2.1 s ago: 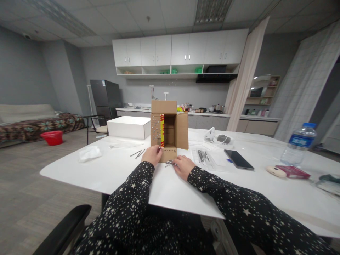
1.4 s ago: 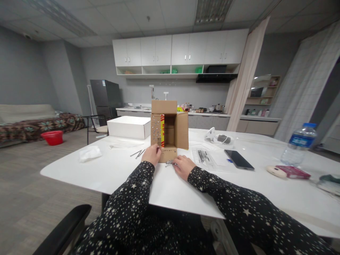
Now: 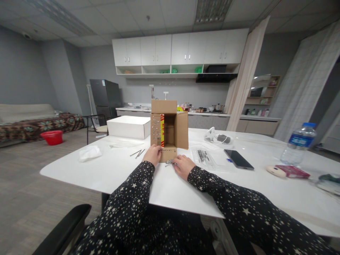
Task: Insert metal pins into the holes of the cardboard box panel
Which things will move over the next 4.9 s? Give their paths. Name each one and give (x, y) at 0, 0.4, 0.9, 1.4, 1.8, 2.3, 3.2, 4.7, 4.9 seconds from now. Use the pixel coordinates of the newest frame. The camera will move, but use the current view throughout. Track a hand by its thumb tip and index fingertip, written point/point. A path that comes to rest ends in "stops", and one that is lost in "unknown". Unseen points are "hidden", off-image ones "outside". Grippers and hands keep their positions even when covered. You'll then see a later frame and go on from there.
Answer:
metal pin: hidden hidden hidden hidden hidden (169, 161) (168, 156) (162, 149) (161, 147)
left hand: (159, 151)/(163, 150) (159, 150)/(161, 149) (159, 150)/(160, 149) (163, 152)/(163, 152) (167, 160)/(167, 161) (168, 161)/(168, 162) (168, 157)/(168, 157) (163, 150)/(162, 152) (162, 150)/(162, 151)

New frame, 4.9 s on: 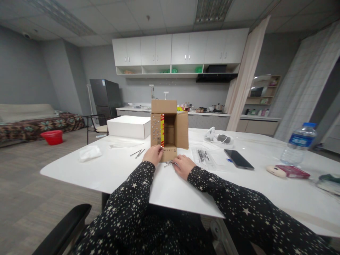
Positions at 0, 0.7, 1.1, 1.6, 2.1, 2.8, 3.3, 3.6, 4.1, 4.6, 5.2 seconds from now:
metal pin: hidden hidden hidden hidden hidden hidden hidden hidden (171, 158) (168, 150) (169, 153)
left hand: (162, 150)/(162, 151) (161, 149)/(162, 151) (161, 150)/(162, 150) (162, 149)/(163, 150) (161, 150)/(163, 147) (169, 158)/(168, 159) (170, 160)/(169, 161) (170, 161)/(169, 160) (169, 157)/(169, 157) (167, 153)/(169, 152) (171, 155)/(171, 155)

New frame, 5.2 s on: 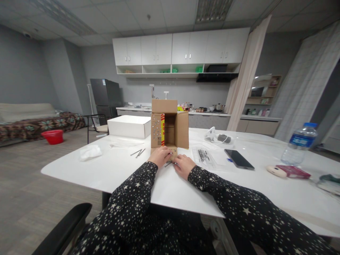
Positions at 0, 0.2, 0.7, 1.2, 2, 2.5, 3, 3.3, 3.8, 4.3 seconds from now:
metal pin: (170, 153) (170, 153) (164, 148) (163, 148) (162, 145) (162, 145) (163, 147) (163, 147) (162, 147) (161, 145)
left hand: (172, 154)/(172, 155) (171, 154)/(172, 154) (165, 149)/(166, 150) (164, 149)/(165, 150) (163, 149)/(165, 149) (164, 148)/(165, 148) (165, 148)/(166, 147) (165, 149)/(166, 150) (165, 146)/(165, 153) (163, 148)/(163, 148)

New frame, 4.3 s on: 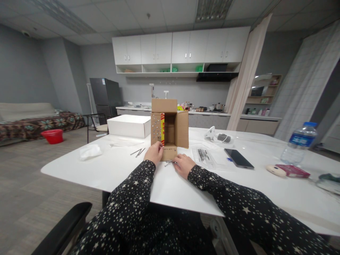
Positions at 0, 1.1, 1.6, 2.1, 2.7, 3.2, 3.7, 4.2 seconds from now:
metal pin: hidden hidden hidden hidden hidden hidden (169, 155) (167, 148)
left hand: (163, 147)/(163, 147) (168, 157)/(168, 158) (170, 159)/(169, 161) (170, 160)/(169, 161) (171, 159)/(170, 159) (170, 159)/(169, 160) (169, 154)/(168, 155) (168, 148)/(168, 149)

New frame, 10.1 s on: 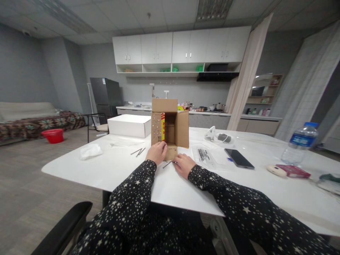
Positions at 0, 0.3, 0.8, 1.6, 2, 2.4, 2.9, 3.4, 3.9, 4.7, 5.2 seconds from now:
metal pin: hidden hidden hidden hidden hidden hidden hidden (171, 159) (173, 156) (168, 148) (167, 149)
left hand: (166, 146)/(167, 147) (166, 146)/(167, 147) (164, 148)/(166, 146) (165, 149)/(165, 148) (165, 150)/(165, 149) (171, 158)/(170, 159) (170, 160)/(171, 161) (171, 159)/(171, 160) (170, 156)/(170, 156) (169, 149)/(170, 150) (168, 150)/(168, 151)

